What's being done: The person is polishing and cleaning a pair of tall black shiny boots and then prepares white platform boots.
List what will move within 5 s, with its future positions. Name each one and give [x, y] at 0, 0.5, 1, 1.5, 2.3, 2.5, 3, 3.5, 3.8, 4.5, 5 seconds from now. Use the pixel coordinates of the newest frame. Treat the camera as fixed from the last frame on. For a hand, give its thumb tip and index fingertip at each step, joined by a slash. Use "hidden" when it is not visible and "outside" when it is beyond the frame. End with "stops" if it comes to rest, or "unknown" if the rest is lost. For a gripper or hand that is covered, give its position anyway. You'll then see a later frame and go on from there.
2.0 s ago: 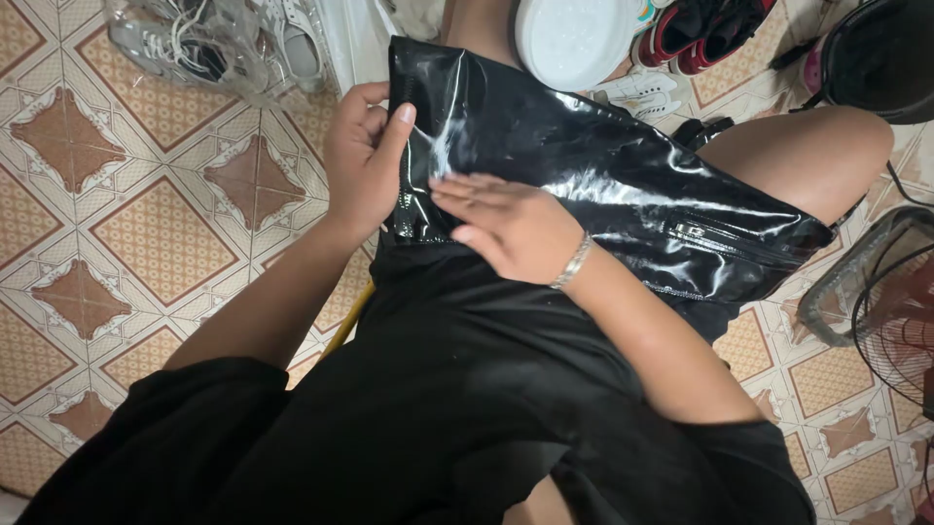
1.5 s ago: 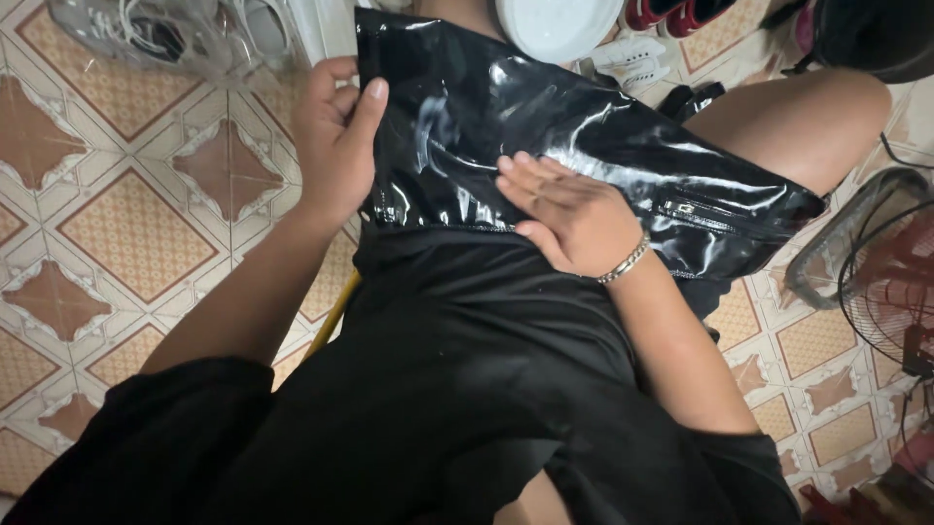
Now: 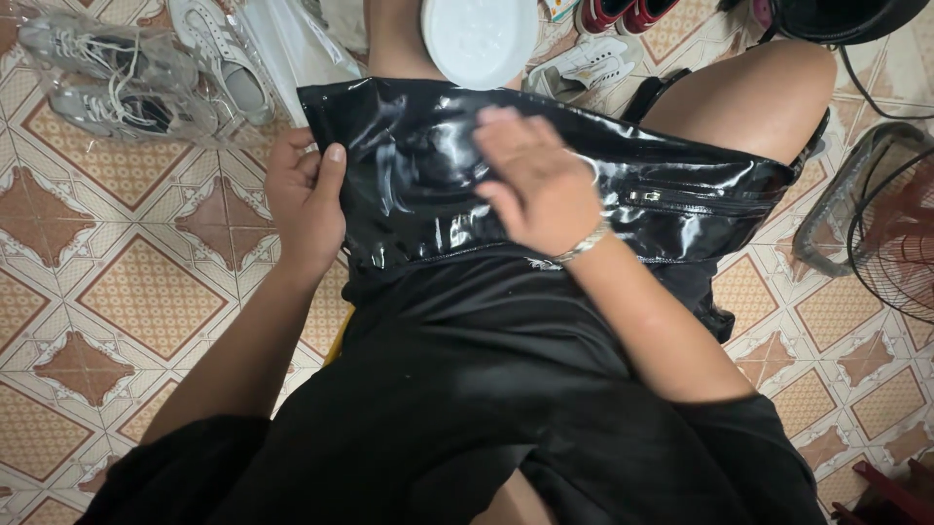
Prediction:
left hand: [338, 151]/[327, 137] [339, 148]/[327, 135] [342, 144]/[332, 137] [333, 141]/[321, 129] [337, 133]/[326, 121] [338, 128]/[327, 118] [339, 123]/[326, 113] [339, 120]/[332, 107] [337, 123]/[329, 110] [330, 117]/[323, 104] [329, 114]/[320, 100]
right hand: [480, 185]/[483, 129] [521, 163]/[537, 113] [472, 191]/[478, 112] [479, 216]/[455, 179] [512, 195]/[493, 157] [481, 215]/[462, 169] [484, 228]/[477, 197] [424, 203]/[415, 140] [431, 210]/[414, 169] [432, 265]/[423, 244] [415, 253]/[395, 226]

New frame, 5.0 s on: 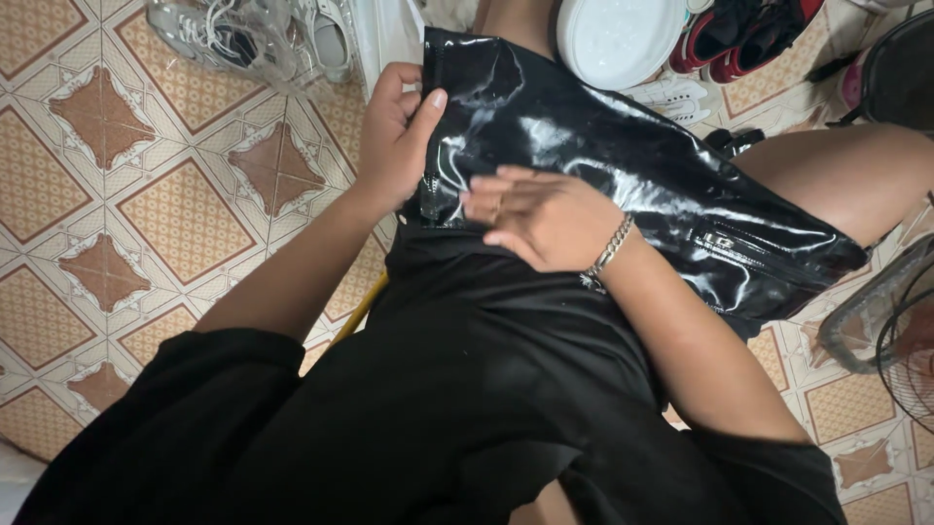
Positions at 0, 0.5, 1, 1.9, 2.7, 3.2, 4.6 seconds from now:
tall black shiny boot: [623, 187] [625, 190] [623, 192] [613, 209] stops
left hand: [440, 96]/[433, 82] [447, 96]/[442, 84] [444, 91]/[466, 94] [429, 92]/[446, 85] [418, 96]/[445, 68] [414, 98]/[446, 64] [442, 100]/[461, 74]
right hand: [488, 242]/[473, 214] [462, 205]/[456, 155] [447, 183]/[470, 103] [558, 126]/[591, 137] [425, 178]/[466, 77] [424, 196]/[424, 112] [462, 173]/[490, 97]

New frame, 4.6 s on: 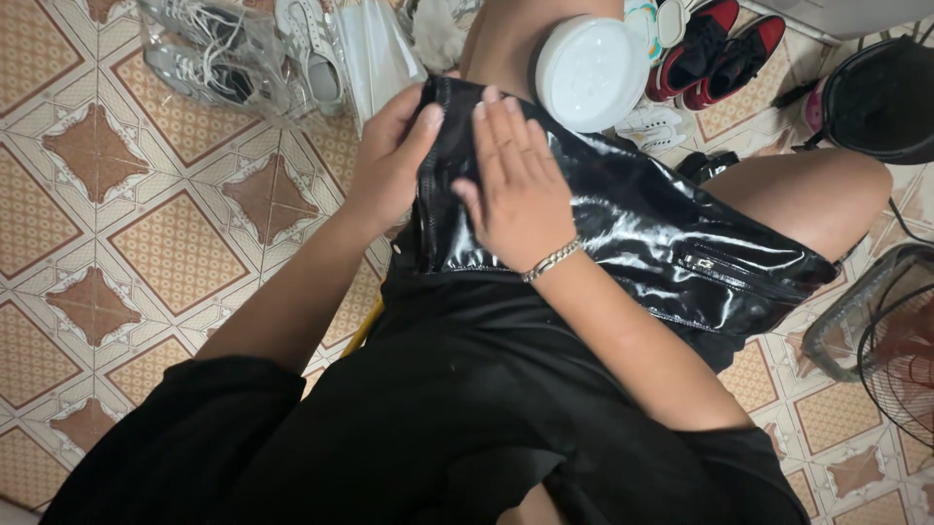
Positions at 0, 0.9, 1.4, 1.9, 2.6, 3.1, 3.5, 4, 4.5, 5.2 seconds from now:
tall black shiny boot: [610, 216] [608, 224] [603, 224] [597, 226] [598, 229] [592, 229] [593, 231] [595, 226] [593, 220] [583, 225]
left hand: [438, 110]/[456, 84] [443, 99]/[450, 105] [471, 129]/[451, 114] [457, 121]/[451, 112] [463, 124]/[454, 115] [457, 118]/[450, 108] [436, 112]/[451, 109] [423, 105]/[439, 107] [418, 102]/[435, 105] [402, 122]/[415, 122]
right hand: [458, 181]/[484, 107] [450, 198]/[475, 120] [551, 214]/[590, 156] [528, 212]/[563, 150] [577, 204]/[646, 164] [515, 253]/[537, 185] [471, 258]/[469, 187] [440, 255]/[438, 201] [422, 242]/[421, 196] [415, 239]/[409, 186]

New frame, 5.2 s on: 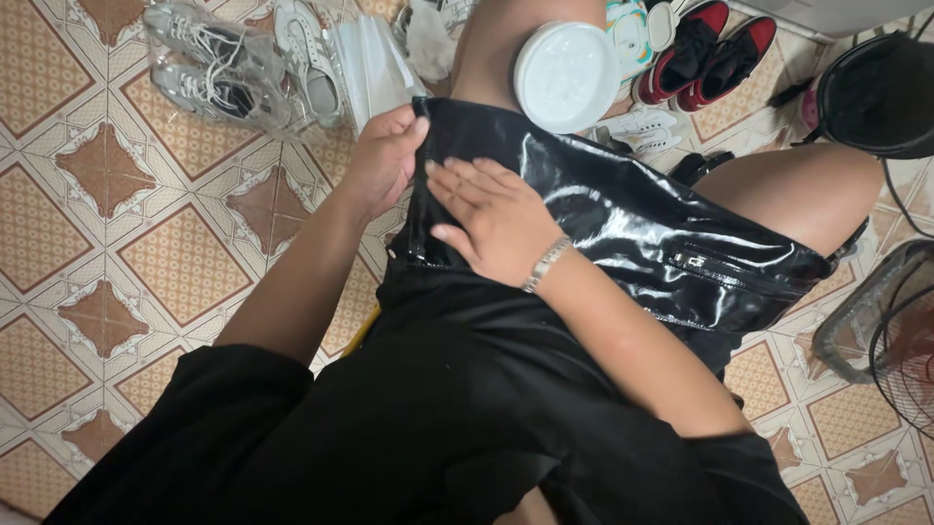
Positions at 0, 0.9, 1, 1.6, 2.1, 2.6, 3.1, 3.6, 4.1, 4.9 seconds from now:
tall black shiny boot: [601, 219] [598, 225] [597, 222] [607, 232] [609, 240] [602, 254] [594, 250] [586, 252] [574, 249] [578, 247]
left hand: [425, 121]/[437, 121] [420, 145]/[436, 117] [422, 141]/[434, 120] [457, 115]/[459, 112] [451, 120]/[461, 120] [447, 130]/[452, 132] [447, 129]/[455, 130] [439, 129]/[440, 135] [436, 125]/[445, 124] [457, 128]/[459, 127]
right hand: [438, 231]/[432, 181] [413, 203]/[415, 141] [425, 232]/[421, 170] [518, 226]/[532, 157] [556, 271]/[538, 235] [510, 291]/[490, 265] [610, 329]/[600, 301] [730, 328]/[769, 294] [659, 347]/[702, 308] [767, 304]/[788, 285]

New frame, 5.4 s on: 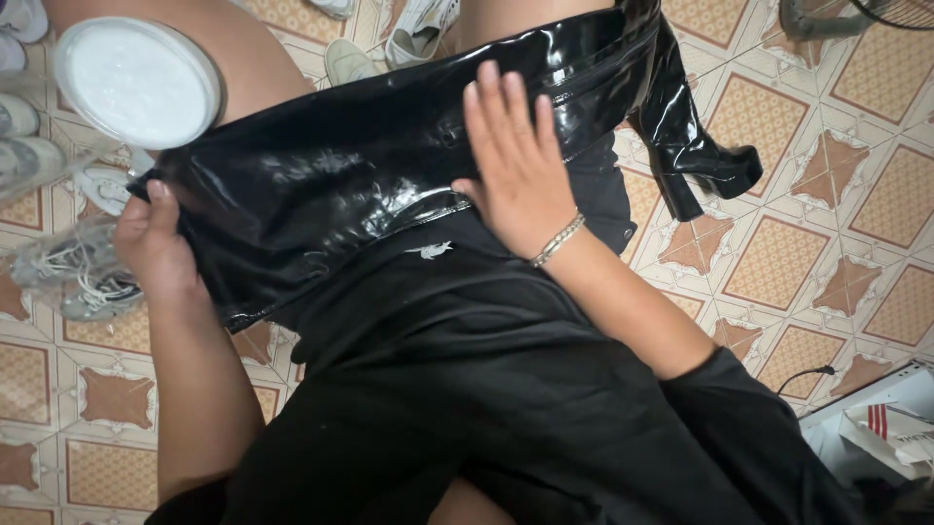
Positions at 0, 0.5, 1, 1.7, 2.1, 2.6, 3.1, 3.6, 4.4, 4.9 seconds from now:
tall black shiny boot: [416, 152] [408, 160] [412, 160] [410, 159] [409, 157] [422, 144] [415, 145] [419, 154] [421, 156] [391, 164]
left hand: [159, 196]/[168, 202] [159, 195]/[171, 189] [163, 197]/[175, 188] [161, 195]/[172, 185] [161, 195]/[174, 187] [175, 187]/[188, 200] [168, 180]/[181, 170] [169, 192]/[182, 183] [177, 201]/[191, 191] [139, 216]/[119, 195]
right hand: [457, 188]/[473, 86] [481, 169]/[583, 55] [525, 134]/[601, 66] [534, 124]/[611, 50] [508, 167]/[635, 69] [616, 72]/[670, 24] [476, 214]/[454, 167] [609, 143]/[587, 109] [430, 205]/[396, 149] [509, 111]/[514, 29]

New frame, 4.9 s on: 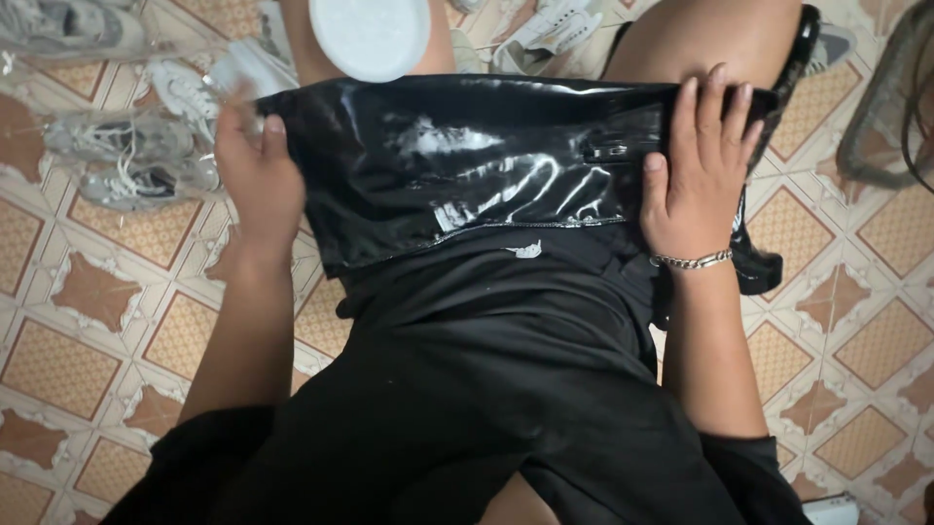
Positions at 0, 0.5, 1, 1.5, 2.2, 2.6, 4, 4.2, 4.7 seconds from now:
tall black shiny boot: [525, 155] [507, 149] [511, 143] [510, 141] [512, 143] [511, 147] [516, 136] [513, 151] [519, 147]
left hand: [267, 110]/[257, 83] [496, 211]/[511, 137] [382, 216]/[360, 129] [478, 208]/[473, 125] [439, 214]/[440, 128] [441, 221]/[431, 120] [393, 203]/[382, 135] [417, 222]/[369, 120] [406, 218]/[403, 167]
right hand: [647, 149]/[683, 81] [630, 145]/[667, 79] [637, 143]/[673, 76] [637, 140]/[671, 73] [503, 197]/[506, 126] [514, 198]/[494, 163] [433, 175]/[417, 103] [411, 208]/[377, 156] [414, 168]/[384, 104]

